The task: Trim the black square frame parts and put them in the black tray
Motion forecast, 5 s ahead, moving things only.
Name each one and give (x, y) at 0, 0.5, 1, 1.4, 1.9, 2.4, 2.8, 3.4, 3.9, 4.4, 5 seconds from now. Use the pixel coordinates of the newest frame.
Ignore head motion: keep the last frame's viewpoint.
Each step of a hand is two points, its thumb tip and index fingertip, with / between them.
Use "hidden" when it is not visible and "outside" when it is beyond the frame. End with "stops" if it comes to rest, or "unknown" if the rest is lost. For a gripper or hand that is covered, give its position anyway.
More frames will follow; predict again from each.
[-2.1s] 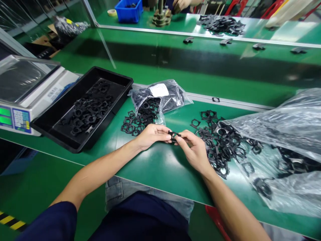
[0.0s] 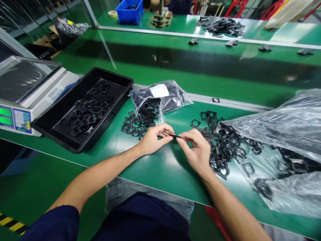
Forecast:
black square frame part: (174, 136) (168, 122) hidden hidden hidden hidden hidden hidden hidden hidden hidden
black square frame part: hidden hidden (191, 125) (183, 137) (181, 136) (184, 139) (176, 140) (173, 135) (175, 134) (175, 133) (173, 136)
left hand: (174, 138)/(172, 135) (162, 119)/(164, 117) (101, 113)/(106, 108) (140, 135)/(142, 129) (153, 133)/(151, 134) (176, 138)/(174, 138) (178, 137)/(174, 141) (175, 132)/(172, 134) (175, 132)/(172, 135) (172, 132)/(173, 132) (171, 130)/(171, 132)
right hand: (177, 138)/(177, 138) (193, 123)/(192, 124) (182, 124)/(183, 122) (177, 136)/(176, 131) (177, 138)/(176, 134) (179, 137)/(182, 139) (178, 138)/(176, 140) (169, 142)/(172, 134) (172, 138)/(173, 140) (176, 133)/(177, 140) (174, 135)/(175, 141)

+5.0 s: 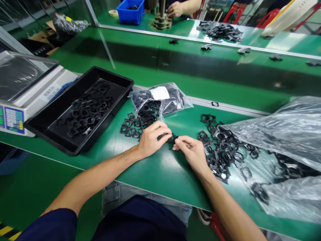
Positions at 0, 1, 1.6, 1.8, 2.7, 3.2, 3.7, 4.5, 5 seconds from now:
right hand: (174, 138)/(175, 144) (174, 139)/(174, 141) (178, 139)/(176, 144) (179, 140)/(176, 145) (180, 135)/(177, 141) (179, 140)/(179, 141) (178, 139)/(181, 139) (177, 138)/(178, 138) (177, 139)/(178, 137)

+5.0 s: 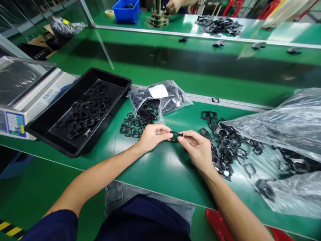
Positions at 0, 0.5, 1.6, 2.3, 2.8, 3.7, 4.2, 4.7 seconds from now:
black square frame part: (175, 136) (177, 138) (174, 135) (175, 136) (175, 137) (175, 141) (176, 144) (175, 138)
left hand: (175, 135)/(171, 133) (176, 139)/(175, 137) (176, 136)/(172, 130) (176, 136)/(172, 133) (175, 136)/(173, 134) (176, 142)/(174, 140) (177, 145)/(175, 142) (177, 137)/(173, 135)
right hand: (177, 137)/(179, 135) (179, 136)/(181, 136) (175, 137)/(175, 139) (176, 139)/(175, 143) (175, 139)/(174, 142) (177, 140)/(178, 142) (176, 141)/(177, 140) (177, 137)/(182, 139)

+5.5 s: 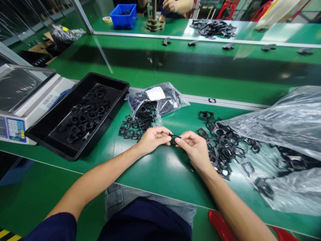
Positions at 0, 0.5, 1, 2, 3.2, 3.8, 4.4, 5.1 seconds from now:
black square frame part: (174, 139) (173, 139) (171, 140) (106, 115) hidden hidden hidden hidden
black square frame part: hidden hidden hidden (201, 131) (179, 133) (176, 132) (172, 135) (171, 137)
left hand: (174, 138)/(171, 136) (173, 138)/(170, 135) (174, 140)/(168, 136) (106, 117)/(107, 115) (162, 132)/(164, 128) (170, 133)/(172, 131) (169, 131)/(169, 131) (169, 131)/(168, 133)
right hand: (174, 139)/(180, 140) (174, 138)/(176, 137) (172, 142)/(171, 137) (196, 130)/(195, 126) (178, 130)/(178, 130) (178, 133)/(179, 133) (175, 135)/(176, 135) (173, 138)/(174, 137)

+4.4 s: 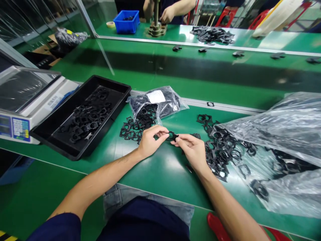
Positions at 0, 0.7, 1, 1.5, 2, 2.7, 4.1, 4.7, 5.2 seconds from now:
left hand: (169, 133)/(169, 133) (169, 133)/(168, 135) (169, 134)/(168, 135) (170, 135)/(169, 133) (170, 136)/(168, 137) (171, 135)/(169, 136) (173, 137)/(169, 136) (174, 138)/(170, 138) (174, 148)/(172, 144)

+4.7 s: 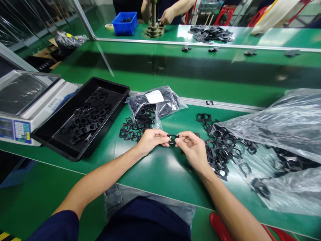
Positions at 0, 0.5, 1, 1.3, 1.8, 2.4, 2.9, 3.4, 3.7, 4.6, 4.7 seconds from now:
black square frame part: (173, 139) (173, 142) (173, 139) (173, 141) (168, 136) (171, 138) (171, 138) (171, 142) (172, 141) (144, 123) (110, 117)
left hand: (172, 137)/(169, 137) (173, 148)/(171, 143) (174, 139)/(168, 139) (173, 141)/(171, 138) (171, 137)/(169, 130) (171, 136)/(168, 134) (171, 137)/(170, 135) (172, 143)/(171, 141) (172, 139)/(169, 137) (141, 125)/(141, 123) (109, 119)/(109, 117)
right hand: (174, 138)/(177, 138) (173, 138)/(176, 139) (174, 137)/(177, 137) (175, 137)/(174, 135) (169, 141)/(171, 138) (173, 139)/(172, 141) (174, 138)/(172, 141) (173, 138)/(172, 139) (174, 137)/(173, 138) (197, 133)/(194, 129) (193, 137)/(192, 133)

